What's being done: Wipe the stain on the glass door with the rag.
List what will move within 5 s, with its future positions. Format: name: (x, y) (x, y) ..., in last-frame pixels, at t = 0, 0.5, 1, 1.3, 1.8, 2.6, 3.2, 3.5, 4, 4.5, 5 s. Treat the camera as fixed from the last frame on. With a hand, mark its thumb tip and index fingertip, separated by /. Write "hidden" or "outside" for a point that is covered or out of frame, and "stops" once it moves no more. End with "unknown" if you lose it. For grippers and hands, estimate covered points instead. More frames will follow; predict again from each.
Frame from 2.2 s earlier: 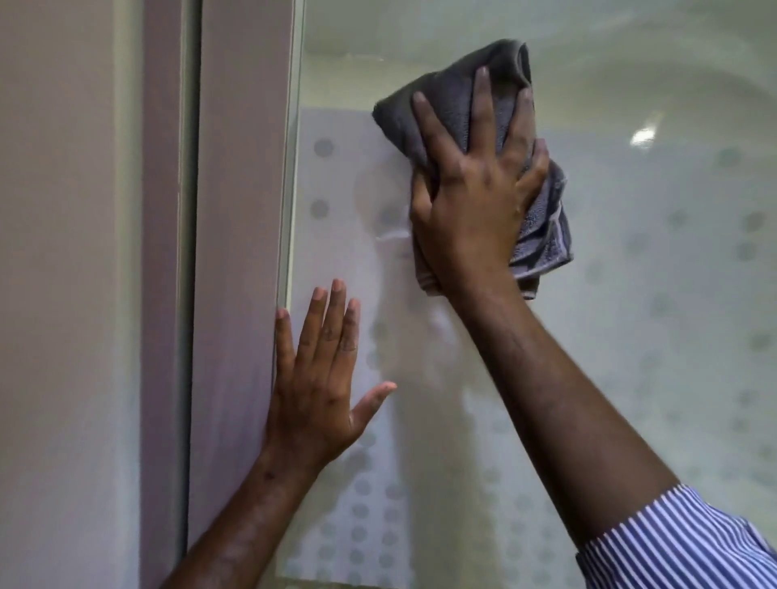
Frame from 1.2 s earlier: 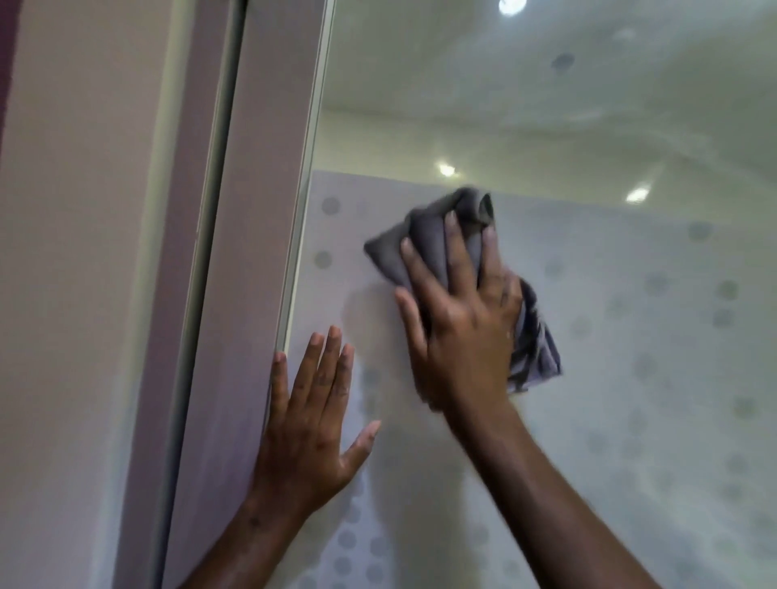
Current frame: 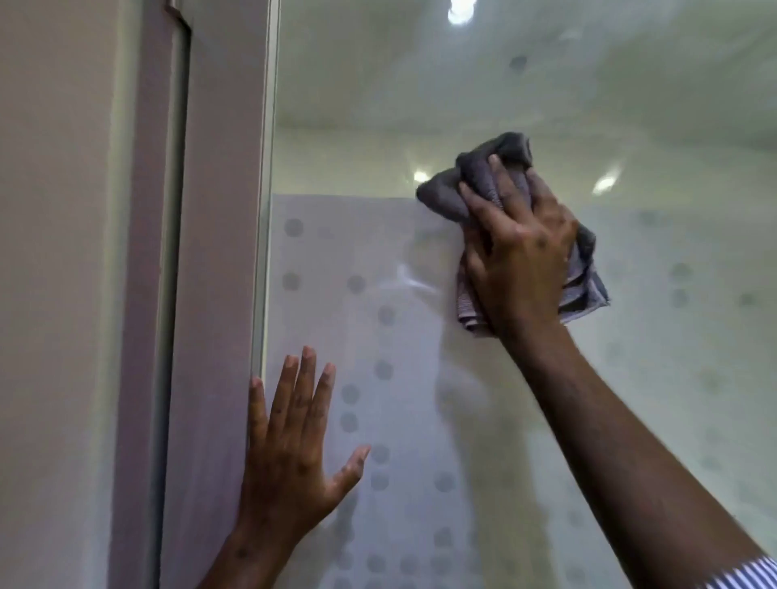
grey rag: (512, 231) (454, 394) (465, 250) (438, 392) (418, 295) (719, 260) (628, 298) (765, 331) (553, 255) (451, 298) (424, 495)
left hand: (359, 438)/(322, 365) (362, 434)/(324, 362) (359, 438)/(323, 363) (361, 435)/(322, 361) (357, 438)/(321, 363) (358, 436)/(322, 363) (357, 435)/(320, 362) (358, 431)/(318, 362) (363, 432)/(324, 362) (362, 433)/(320, 361) (327, 414)/(310, 360)
right hand: (473, 222)/(465, 191) (420, 397)/(395, 361) (421, 244)/(415, 206) (402, 399)/(374, 370) (394, 291)/(360, 264) (696, 238)/(725, 191) (605, 298)/(580, 260) (746, 313)/(776, 265) (507, 252)/(506, 207) (417, 294)/(393, 267) (399, 526)/(385, 526)

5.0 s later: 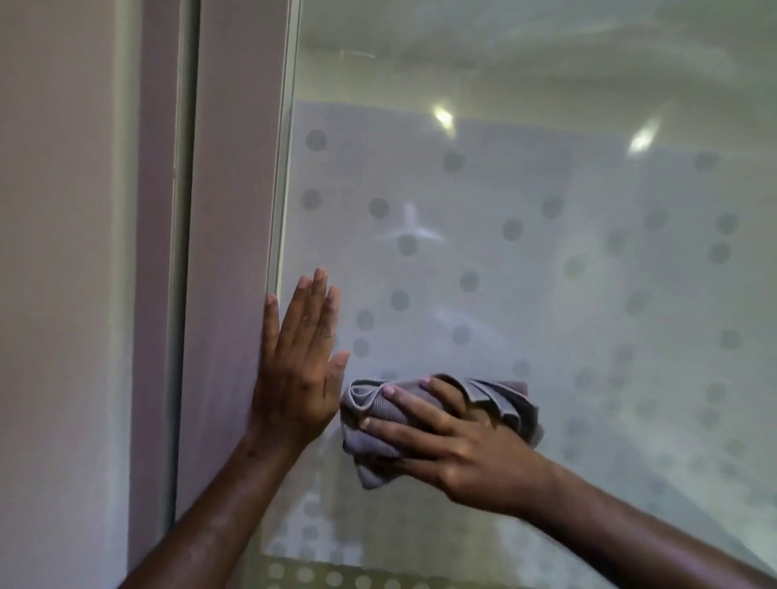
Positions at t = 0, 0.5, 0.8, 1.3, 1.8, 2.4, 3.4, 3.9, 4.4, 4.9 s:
grey rag: (431, 423) (497, 402) (576, 360) (752, 432) (538, 453) outside (499, 404) (487, 488) (497, 564) outside
left hand: (343, 339)/(329, 284) (343, 340)/(332, 286) (343, 341)/(331, 286) (342, 341)/(329, 287) (342, 342)/(329, 288) (343, 344)/(330, 288) (341, 344)/(332, 286) (404, 425)/(391, 377) (475, 527)/(466, 497) (432, 493)/(444, 510)
right hand: (406, 447)/(391, 446) (484, 411)/(448, 388) (551, 352)/(546, 306) (725, 430)/(761, 371) (527, 468)/(492, 440) outside (472, 426)/(426, 414) (489, 428)/(480, 384) (519, 473)/(496, 440) (510, 554)/(504, 522)

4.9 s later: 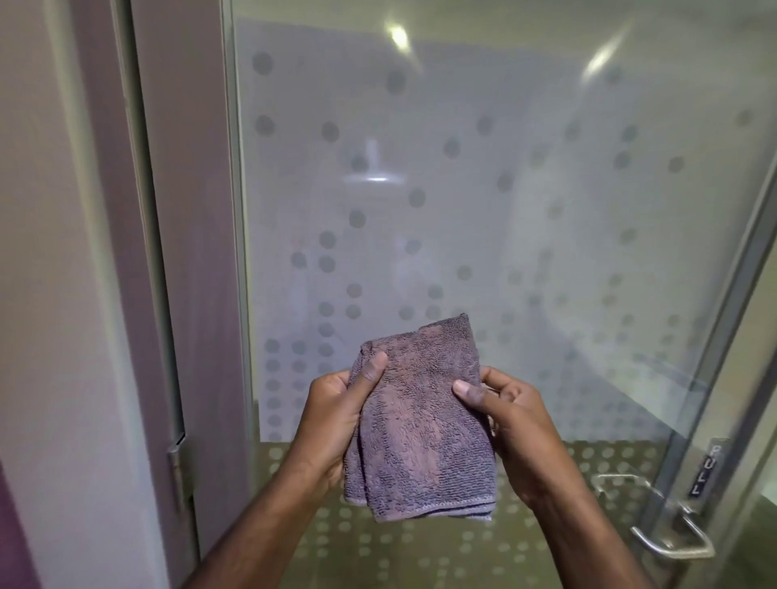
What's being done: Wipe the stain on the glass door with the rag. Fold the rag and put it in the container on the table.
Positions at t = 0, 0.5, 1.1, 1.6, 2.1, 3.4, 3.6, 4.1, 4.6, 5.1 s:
grey rag: (421, 421) (432, 387) (455, 435) (404, 461) (451, 463) outside outside outside outside outside
left hand: (388, 357)/(401, 375) (392, 359)/(398, 334) (383, 360)/(404, 374) (376, 448)/(364, 391) (404, 441)/(406, 411) outside outside outside outside outside
right hand: (446, 392)/(445, 377) (489, 369)/(469, 345) (501, 373)/(504, 388) (457, 446)/(444, 399) (525, 476)/(519, 408) outside outside outside outside outside

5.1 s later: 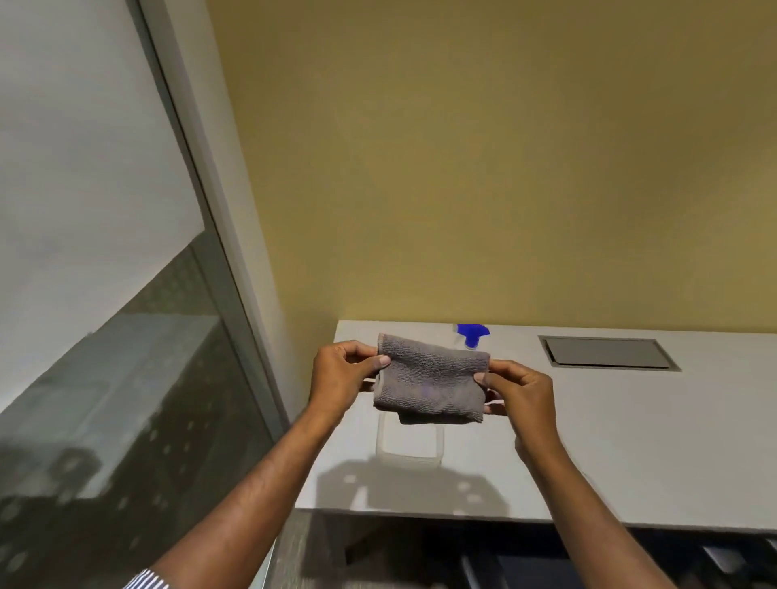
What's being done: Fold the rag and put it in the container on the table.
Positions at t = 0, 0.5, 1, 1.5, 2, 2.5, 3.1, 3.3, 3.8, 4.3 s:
grey rag: (431, 380) (418, 413) (414, 439) (410, 443) stops
spray bottle with blue nozzle: (469, 344) (469, 344) (469, 344) (469, 344) (469, 344) (469, 344) (468, 347) (464, 322) (415, 344) (408, 360)
left hand: (385, 362)/(379, 360) (386, 396)/(384, 398) (383, 413)/(377, 421) (388, 415)/(377, 418) (390, 419)/(382, 421) (442, 372)/(426, 351) (472, 359)/(466, 355) (472, 334)/(465, 333) (420, 364)/(414, 352) (416, 374)/(408, 364)
right hand: (481, 379)/(476, 369) (451, 395)/(449, 398) (446, 412)/(447, 418) (432, 431)/(439, 422) (429, 432)/(434, 414) (481, 331)/(498, 315) (466, 326)/(466, 330) (469, 300)/(469, 299) (414, 325)/(413, 321) (407, 345)/(408, 342)

